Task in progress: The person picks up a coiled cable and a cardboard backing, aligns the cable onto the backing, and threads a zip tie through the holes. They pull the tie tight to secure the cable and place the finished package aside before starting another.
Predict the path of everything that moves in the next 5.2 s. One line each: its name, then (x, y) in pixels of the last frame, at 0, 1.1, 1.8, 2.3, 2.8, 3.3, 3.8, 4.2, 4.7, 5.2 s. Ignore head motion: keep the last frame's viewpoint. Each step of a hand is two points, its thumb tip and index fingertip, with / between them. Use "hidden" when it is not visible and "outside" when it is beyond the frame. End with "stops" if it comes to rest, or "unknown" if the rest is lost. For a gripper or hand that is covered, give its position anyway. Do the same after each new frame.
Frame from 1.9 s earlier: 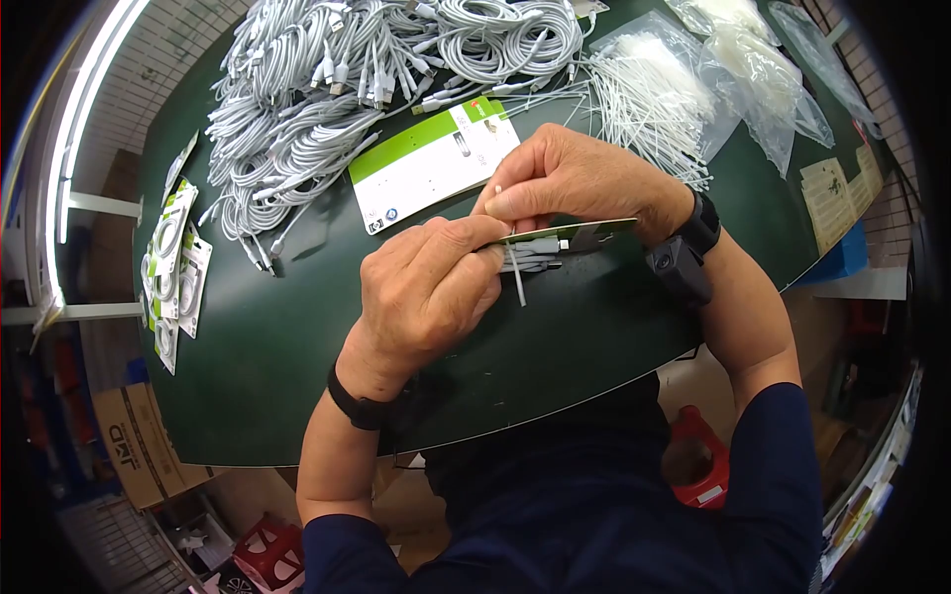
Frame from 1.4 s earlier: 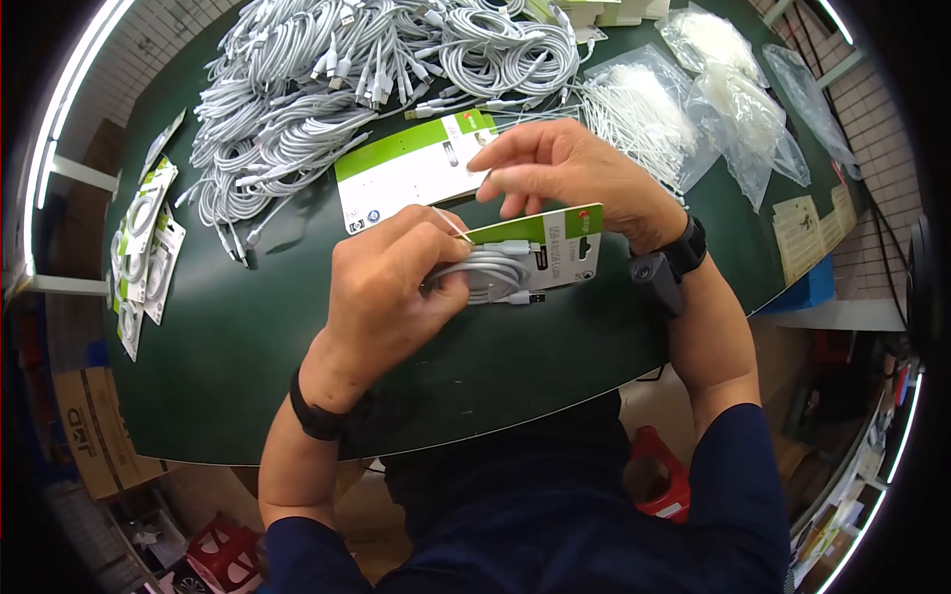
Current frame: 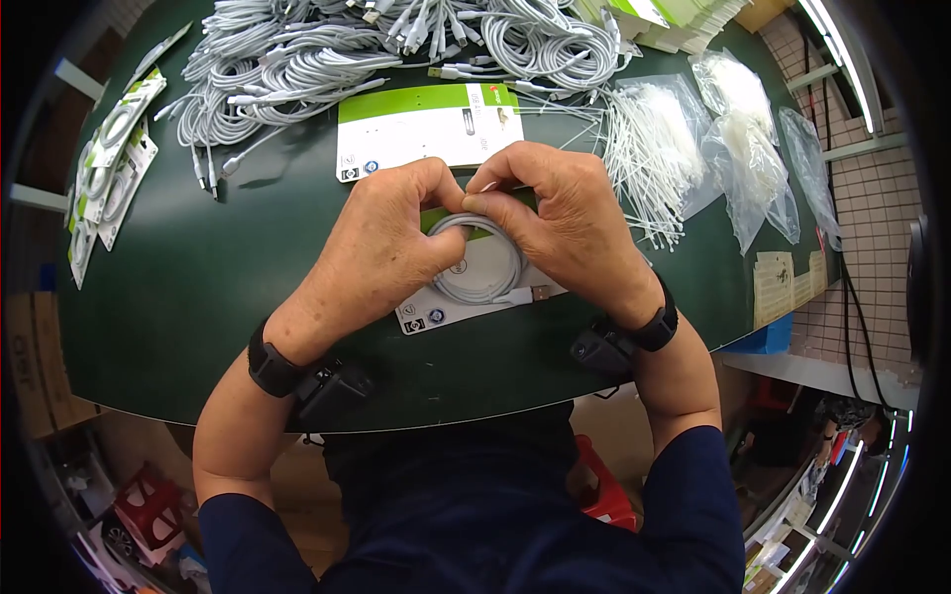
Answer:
green and white cardboard backing: (483, 275) (481, 280) (476, 267) (473, 260) (463, 247) (455, 248) (456, 261) (482, 250) (490, 232) (503, 256)
coiled white USB cable: (475, 260) (478, 264) (472, 258) (467, 255) (453, 244) (448, 245) (450, 254) (465, 253) (462, 242) (468, 262)
white zip tie: (484, 190) (476, 187) (493, 211) (481, 222) (466, 214) (466, 215) (461, 211) (470, 217) (459, 205) (477, 222)
left hand: (450, 234)/(454, 215) (455, 239)/(463, 217) (456, 231)/(468, 204) (448, 226)/(471, 201) (426, 216)/(451, 191) (426, 217)/(452, 195) (436, 220)/(457, 199) (439, 222)/(462, 207) (421, 216)/(453, 192) (439, 237)/(489, 196)
right hand: (477, 204)/(476, 186) (475, 165)/(490, 158) (487, 207)/(460, 195) (504, 260)/(476, 248) (491, 235)/(463, 243) (483, 239)/(462, 244) (479, 238)/(452, 233) (534, 179)/(536, 150) (519, 265)/(496, 184) (495, 200)/(518, 187)

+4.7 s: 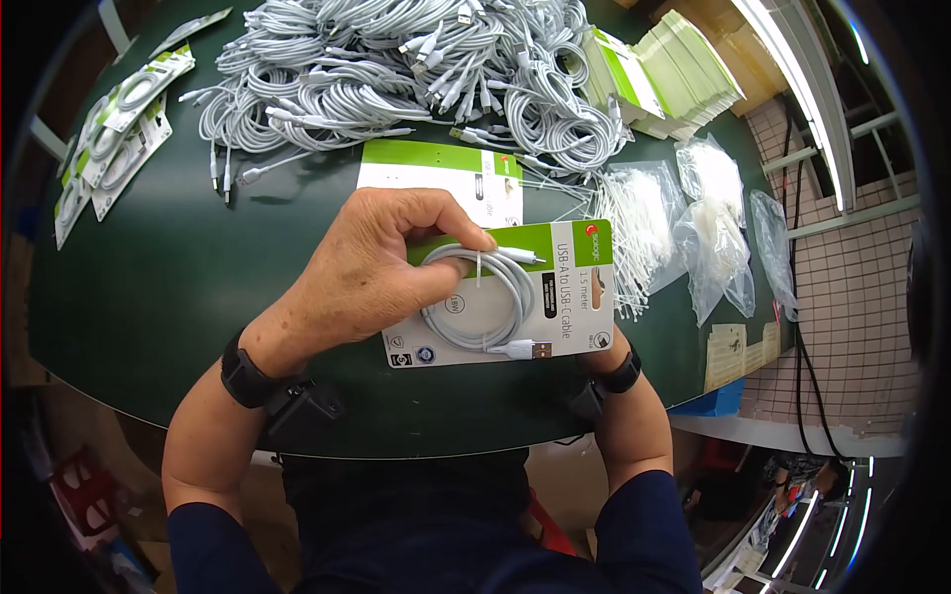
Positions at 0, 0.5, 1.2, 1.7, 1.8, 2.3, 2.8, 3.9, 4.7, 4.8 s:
green and white cardboard backing: (501, 294) (509, 315) (512, 317) (484, 217) (489, 220) (488, 225) (497, 288) (472, 229) (478, 225) (473, 218)
coiled white USB cable: (475, 298) (479, 316) (479, 317) (456, 243) (468, 250) (466, 263) (472, 302) (474, 241) (477, 235) (468, 230)
left hand: (443, 270)/(476, 255) (455, 291)/(506, 263) (462, 314)/(498, 286) (451, 228)/(442, 196) (461, 237)/(450, 208) (471, 251)/(474, 206) (466, 277)/(487, 226) (469, 218)/(430, 157) (458, 209)/(453, 174) (452, 209)/(448, 172)
right hand: (514, 323)/(503, 250) (501, 265)/(522, 256) (516, 251)/(522, 250) (532, 235)/(554, 210) (504, 244)/(521, 216) (496, 245)/(495, 222) (557, 225)/(583, 181) (493, 264)/(519, 236) (577, 213)/(578, 197) (595, 215)/(597, 201)

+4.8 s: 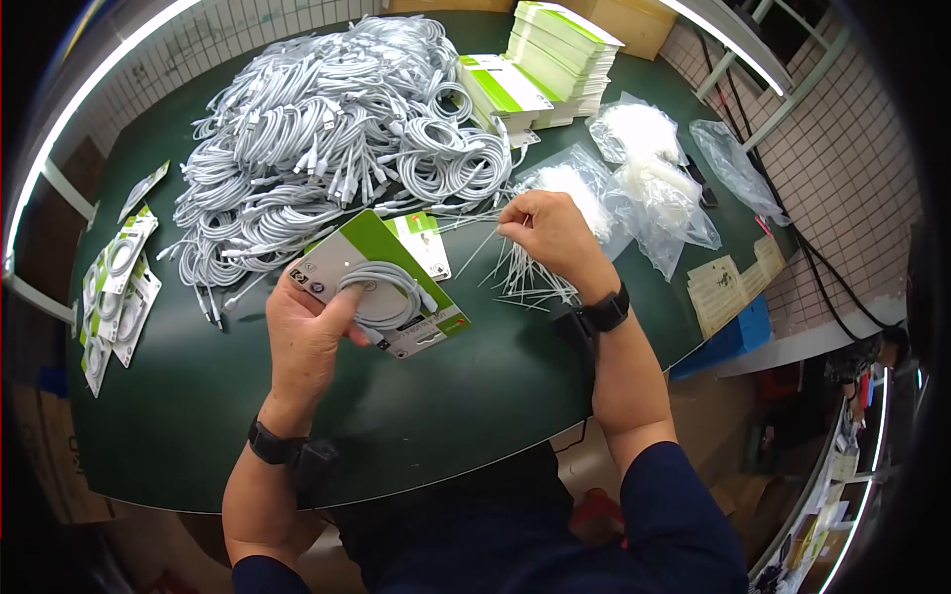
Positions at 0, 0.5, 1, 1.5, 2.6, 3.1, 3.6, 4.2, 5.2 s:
green and white cardboard backing: (379, 285) (377, 277) (373, 282) (336, 254) (373, 269) (379, 273) (361, 267) (366, 271) (366, 277)
coiled white USB cable: (379, 296) (383, 289) (379, 295) (343, 267) hidden hidden hidden hidden hidden
white zip tie: (477, 249) (465, 264) (465, 254) (458, 251) (512, 226) (484, 247) (472, 231) (432, 237) (455, 309)
left hand: (357, 286)/(350, 258) (357, 289)/(346, 260) (332, 275)/(351, 255) (276, 268)/(302, 245) (373, 303)/(361, 273) (385, 307)/(372, 292) (378, 309)/(363, 289) (388, 313)/(368, 293) (397, 320)/(368, 310)
right hand: (506, 230)/(504, 217) (479, 257)/(481, 248) (472, 254)/(480, 247) (473, 259)/(476, 247) (498, 186)/(508, 187) (481, 201)/(477, 197) (450, 250)/(438, 236) (439, 258)/(437, 252) (414, 309)/(413, 299)

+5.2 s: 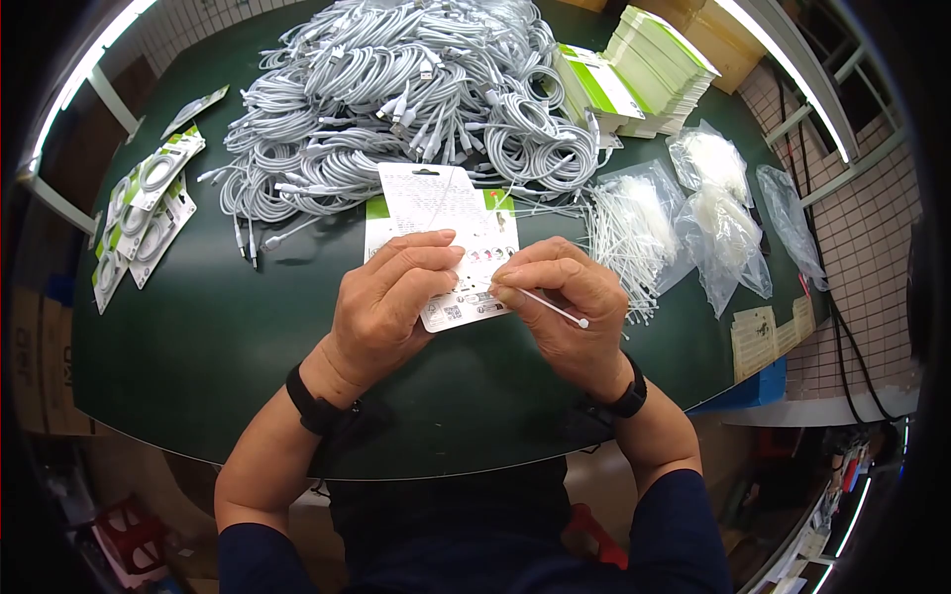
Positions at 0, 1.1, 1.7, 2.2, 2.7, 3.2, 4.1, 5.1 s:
green and white cardboard backing: (449, 245) (526, 369) (495, 333) (466, 326) (479, 304) (467, 294) (468, 289) (482, 302)
coiled white USB cable: hidden hidden (499, 350) (466, 323) (479, 308) (469, 287) (471, 287) (483, 304)
white zip tie: (544, 301) (582, 323) (511, 239) (494, 261) (480, 280) (479, 290) (485, 346) (518, 248)
left hand: (470, 299)/(446, 281) (516, 357)/(515, 350) (485, 292)/(492, 271) (443, 252)/(457, 244) (471, 277)/(475, 250) (449, 258)/(455, 230) (455, 273)/(459, 233) (469, 283)/(473, 245)
right hand: (497, 291)/(502, 280) (529, 360)/(522, 344) (543, 256)/(533, 239) (477, 308)/(473, 304) (488, 281)/(501, 275) (475, 310)/(497, 305) (482, 315)/(477, 306) (510, 286)/(499, 275)

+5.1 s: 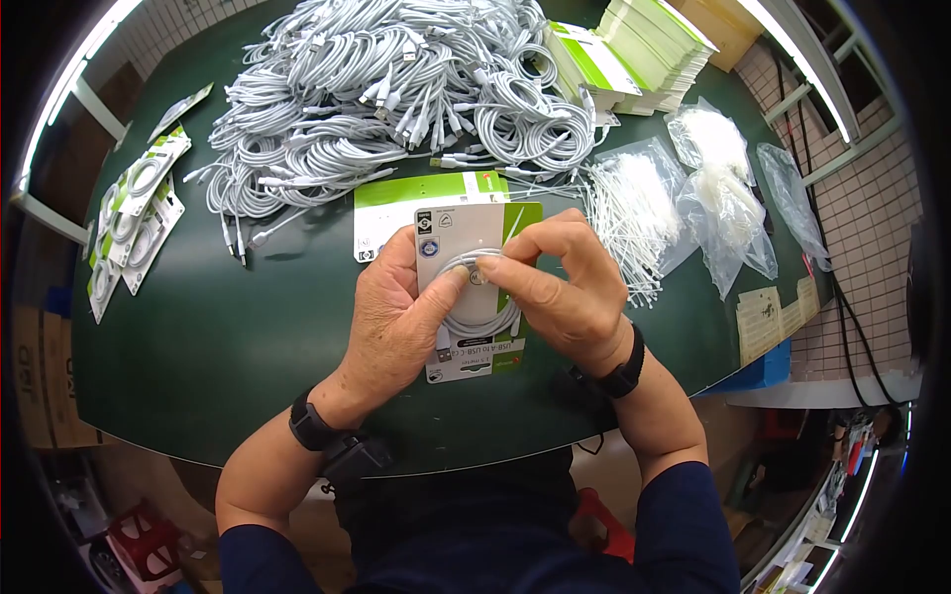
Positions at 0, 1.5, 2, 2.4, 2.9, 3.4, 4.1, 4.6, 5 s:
green and white cardboard backing: (475, 291) (479, 288) (479, 289) (484, 286) (499, 271) (479, 306) (460, 309) (447, 316) (446, 287)
coiled white USB cable: (477, 293) (470, 291) (471, 293) (469, 304) (461, 318) (504, 326) (508, 330) (489, 335) (450, 295)
white zip tie: (511, 232) (482, 266) (486, 274) (492, 289) (493, 288) (505, 306) (501, 298) (499, 241) (448, 252)
left hand: (461, 271)/(463, 230) (458, 269)/(461, 231) (461, 270)/(461, 231) (478, 286)/(474, 245) (475, 282)/(462, 244) (492, 313)/(490, 260) (490, 310)/(480, 260) (479, 292)/(459, 267) (438, 244)/(423, 217)
right hand: (505, 272)/(491, 262) (493, 278)/(487, 269) (492, 273)/(494, 267) (497, 264)/(497, 260) (501, 264)/(496, 249) (514, 239)/(496, 247) (505, 230)/(511, 238) (504, 221)/(507, 225) (475, 277)/(473, 238)

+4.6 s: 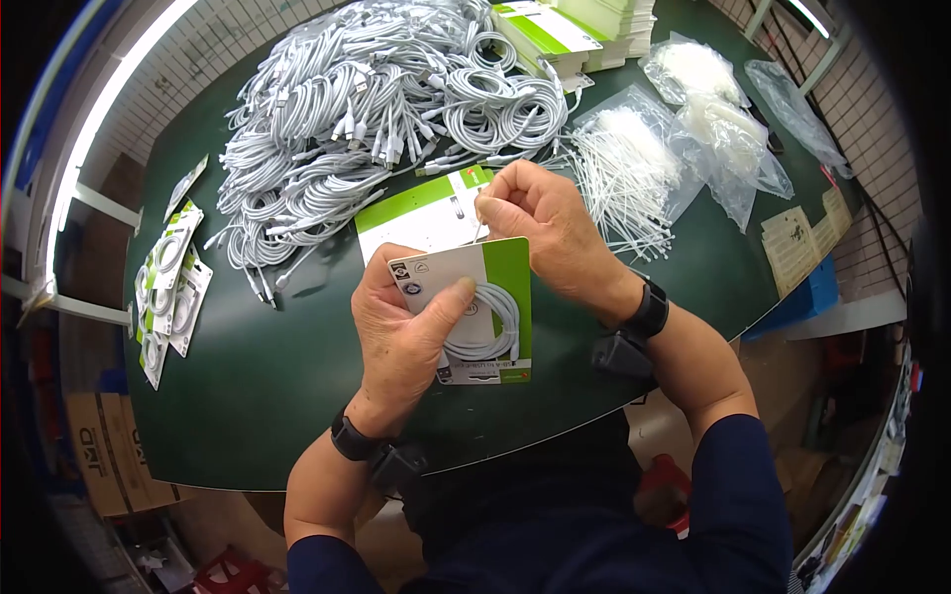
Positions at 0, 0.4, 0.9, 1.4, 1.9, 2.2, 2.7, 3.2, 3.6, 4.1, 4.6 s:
green and white cardboard backing: (473, 312) (466, 285) (473, 269) (465, 239) (460, 230) (462, 238) (492, 223) (340, 208) (193, 222) (193, 222) hidden
coiled white USB cable: (477, 321) (438, 292) (443, 277) (462, 235) (458, 234) (456, 241) (451, 235) (267, 222) (162, 239) hidden hidden
white zip tie: (478, 232) (432, 254) (435, 239) (453, 194) (455, 189) (454, 199) hidden hidden hidden hidden hidden
left hand: (463, 283)/(440, 265) (419, 250)/(404, 229) (421, 256)/(405, 217) (436, 265)/(417, 222) (461, 292)/(444, 254) (464, 290)/(460, 287) (420, 288)/(365, 238) (302, 291)/(306, 273) (190, 256)/(189, 249) (253, 230)/(261, 214) (237, 195)/(224, 202)
right hand: (476, 212)/(483, 214) (460, 270)/(454, 235) (463, 262)/(455, 225) (479, 223)/(472, 190) (476, 221)/(474, 188) (473, 231)/(466, 187) (479, 224)/(466, 187) (474, 227)/(460, 197) (465, 267)/(448, 252) (460, 273)/(454, 270) (452, 294)/(446, 288)

